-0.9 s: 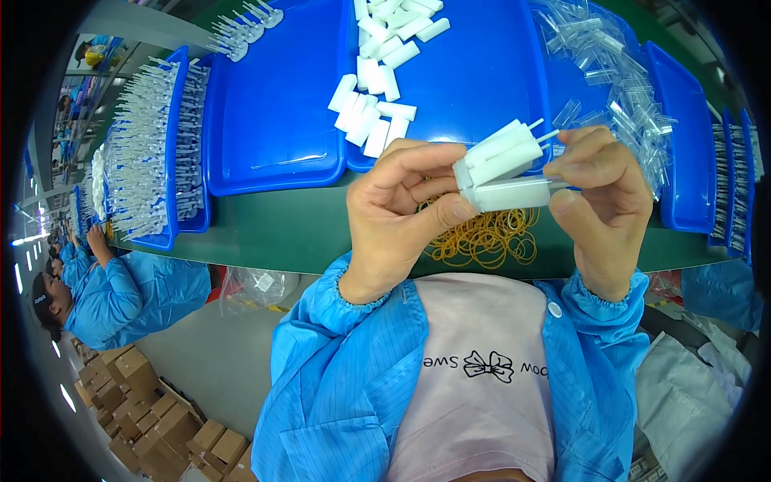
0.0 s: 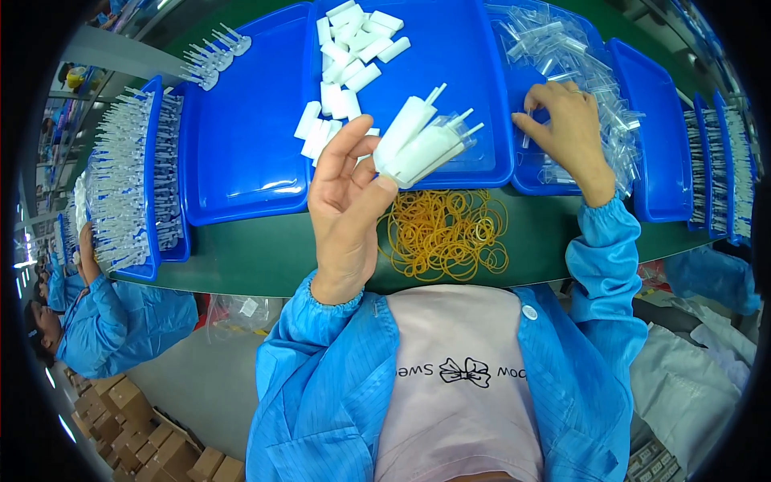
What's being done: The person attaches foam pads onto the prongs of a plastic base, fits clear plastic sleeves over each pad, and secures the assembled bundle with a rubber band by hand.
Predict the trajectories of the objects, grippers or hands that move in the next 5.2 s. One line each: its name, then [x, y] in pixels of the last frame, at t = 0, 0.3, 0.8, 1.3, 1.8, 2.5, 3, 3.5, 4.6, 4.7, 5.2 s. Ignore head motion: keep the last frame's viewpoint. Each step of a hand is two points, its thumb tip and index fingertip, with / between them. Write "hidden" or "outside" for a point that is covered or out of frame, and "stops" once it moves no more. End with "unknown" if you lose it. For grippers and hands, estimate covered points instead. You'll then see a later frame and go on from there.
pronged plastic base with white foam pads: [418, 145] [439, 157] [447, 168] [443, 164] [419, 172] [419, 189] [423, 196] [422, 199] [450, 179] [461, 184] [459, 189]
clear plastic sleeve: [438, 160] [461, 172] [469, 185] [462, 180] [441, 187] [440, 207] [445, 212] [445, 219] hidden hidden hidden
clear plastic sleeve: hidden [555, 81] [524, 102] [500, 126] [473, 149] [479, 167] [476, 168] [454, 176] [453, 149] [462, 154] [463, 162]
clear plastic sleeve: hidden [541, 115] [525, 120] [506, 140] [480, 162] [477, 182] [477, 182] hidden [516, 180] [503, 192] [473, 209]
left hand: [392, 180]/[363, 118] [418, 197]/[382, 128] [427, 212]/[406, 158] [423, 208]/[416, 161] [416, 191]/[404, 159] [417, 202]/[407, 174] [421, 202]/[414, 172] [413, 200]/[409, 173] [430, 222]/[405, 162] [437, 227]/[412, 166] [434, 228]/[413, 168]
right hand: [529, 107]/[543, 97] [560, 82]/[559, 42] [549, 89]/[537, 51] [511, 123]/[504, 95] [492, 153]/[491, 125] [496, 174]/[495, 143] [495, 177]/[494, 140] [486, 192]/[490, 176] [531, 186]/[538, 164] [528, 199]/[538, 176] [503, 218]/[515, 196]

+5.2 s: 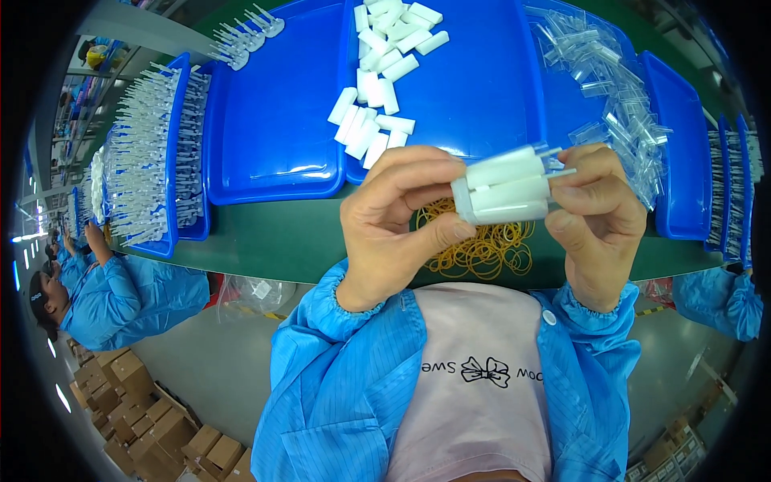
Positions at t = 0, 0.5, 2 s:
pronged plastic base with white foam pads: [500, 189] [441, 135] [467, 163]
clear plastic sleeve: [506, 163] [435, 115] [475, 139]
clear plastic sleeve: [513, 211] [462, 153] [479, 180]
left hand: [472, 226]/[457, 163] [409, 167]/[387, 110] [472, 194]/[459, 153]
right hand: [541, 222]/[556, 202] [602, 90]/[600, 76] [521, 156]/[543, 113]

